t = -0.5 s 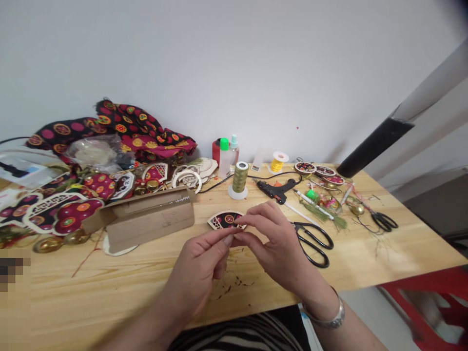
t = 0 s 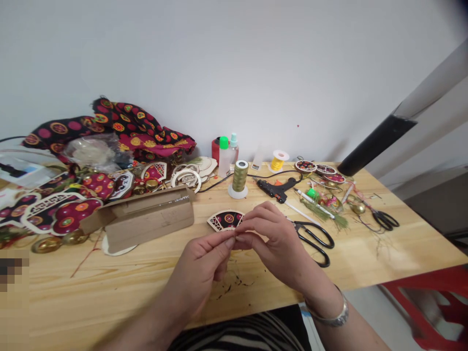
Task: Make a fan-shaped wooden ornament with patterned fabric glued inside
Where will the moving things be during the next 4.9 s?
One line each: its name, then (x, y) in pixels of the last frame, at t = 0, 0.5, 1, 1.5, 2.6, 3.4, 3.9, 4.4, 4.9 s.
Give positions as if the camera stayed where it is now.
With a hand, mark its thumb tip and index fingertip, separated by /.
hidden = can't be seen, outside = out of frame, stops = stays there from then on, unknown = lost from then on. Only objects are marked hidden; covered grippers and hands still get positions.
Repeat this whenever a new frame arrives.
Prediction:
length of gold thread: (235, 237) (238, 242) (240, 244) (239, 243) (237, 238) (247, 227) (242, 226) (222, 221) (215, 225)
left hand: (240, 237)/(248, 232) (241, 242)/(252, 243) (243, 242)/(253, 244) (243, 243)/(253, 243) (241, 236)/(245, 249) (244, 238)/(245, 247) (235, 233)/(237, 239) (219, 224)/(218, 218) (217, 220)/(214, 208)
right hand: (241, 231)/(233, 235) (243, 235)/(240, 241) (244, 236)/(242, 244) (245, 235)/(239, 243) (245, 231)/(244, 238) (262, 209)/(259, 202) (256, 215)/(265, 240) (239, 219)/(227, 207) (217, 233)/(208, 238)

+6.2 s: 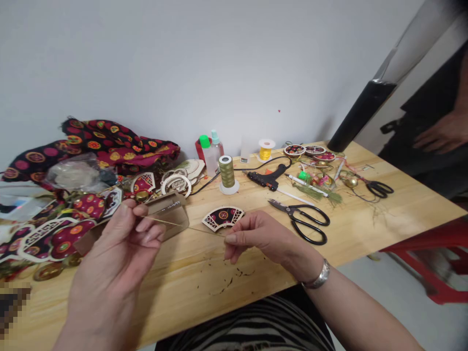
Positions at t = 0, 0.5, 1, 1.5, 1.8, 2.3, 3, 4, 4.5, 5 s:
large black-handled scissors: (299, 215) (299, 215) (299, 215) (299, 215) (299, 215) (299, 215) (299, 215) (294, 216) (296, 220) (246, 267)
length of gold thread: (186, 227) (177, 226) (172, 245) (214, 245) (217, 239) (219, 239) (222, 237) (207, 224) (209, 224) (204, 226)
left hand: (134, 203)/(128, 205) (110, 213)/(109, 212) unknown
right hand: (225, 241)/(228, 252) (227, 230)/(231, 240) (231, 228)/(237, 235) (222, 237)/(220, 244) (224, 234)/(224, 247) (227, 236)/(225, 248) (228, 228)/(229, 236) (308, 223)/(298, 214) (298, 233)/(294, 220) (231, 296)/(252, 282)

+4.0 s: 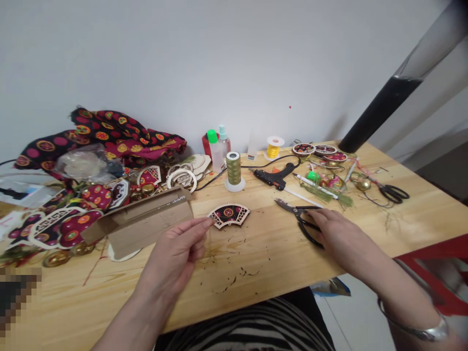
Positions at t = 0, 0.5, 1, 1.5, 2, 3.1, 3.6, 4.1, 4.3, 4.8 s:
large black-handled scissors: (303, 217) (307, 222) (254, 269) (247, 254) (247, 250) (307, 246) (318, 216) (320, 223) stops
length of gold thread: (214, 220) (215, 221) (211, 222) (215, 224) (214, 221) (179, 200) (194, 208) (199, 216) (200, 215) (208, 216)
left hand: (215, 222)/(213, 223) (217, 223)/(215, 223) (213, 223)/(210, 222) (220, 224)/(217, 224) (218, 222)/(217, 218) (183, 203)/(175, 211) (198, 210)/(191, 215) (203, 216)/(195, 222) (204, 217)/(198, 220) (210, 217)/(210, 219)
right hand: (316, 226)/(306, 215) (307, 235)/(303, 222) (237, 297)/(258, 283) (226, 277)/(249, 261) (232, 262)/(244, 257) (307, 253)/(308, 247) (292, 218)/(289, 222) (264, 232)/(260, 236) (261, 232)/(258, 236) (231, 231)/(231, 239)

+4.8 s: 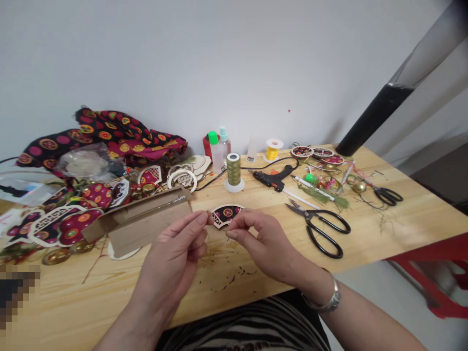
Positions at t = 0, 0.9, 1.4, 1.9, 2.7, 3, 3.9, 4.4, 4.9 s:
length of gold thread: (209, 214) (216, 217) (219, 217) (221, 215) (223, 220) (224, 221) (225, 220) (225, 220) (228, 226)
left hand: (211, 216)/(210, 218) (219, 219)/(217, 221) (223, 218)/(221, 221) (225, 218)/(221, 219) (223, 219)/(221, 224) (224, 222)/(223, 228) (228, 221)/(226, 229) (225, 222)/(229, 227) (235, 230)/(233, 228)
right hand: (231, 230)/(231, 238) (219, 219)/(216, 224) (222, 218)/(219, 224) (229, 214)/(226, 217) (226, 217)/(226, 221) (225, 218)/(227, 221) (230, 215)/(226, 221) stops

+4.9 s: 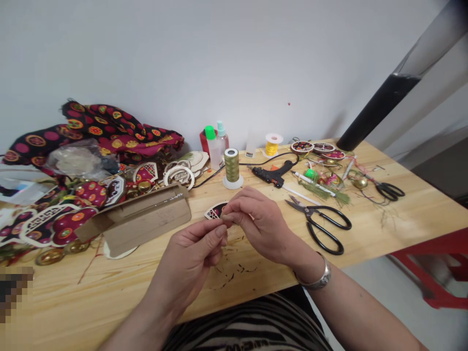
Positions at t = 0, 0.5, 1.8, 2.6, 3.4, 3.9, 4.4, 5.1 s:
length of gold thread: (224, 224) (210, 215) (184, 212) (185, 211) (184, 217) (178, 206) (167, 196) hidden
left hand: (232, 229)/(230, 227) (212, 218)/(206, 213) (170, 199)/(166, 202) (181, 204)/(185, 204) (173, 201)/(174, 202) (141, 212)/(129, 216) unknown
right hand: (227, 211)/(225, 220) (226, 195)/(212, 196) (206, 217)/(203, 225) (184, 215)/(180, 223) (194, 223)/(185, 234) (218, 199)/(220, 208) (220, 172)/(225, 183) unknown

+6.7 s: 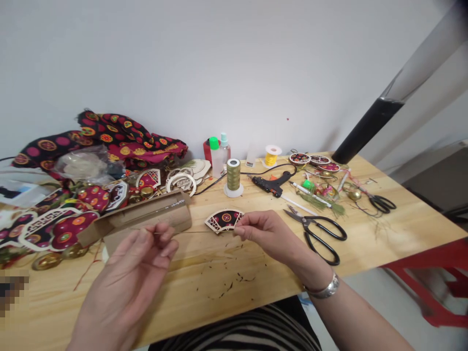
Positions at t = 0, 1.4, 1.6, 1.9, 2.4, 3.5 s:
length of gold thread: (196, 232) (207, 254) (226, 249) (233, 245) (232, 249) (225, 253)
right hand: (234, 230)/(237, 238) (240, 232)/(240, 241) (236, 238)/(236, 250) (239, 239)/(238, 258) (238, 242)/(239, 256) (314, 232)/(314, 225)

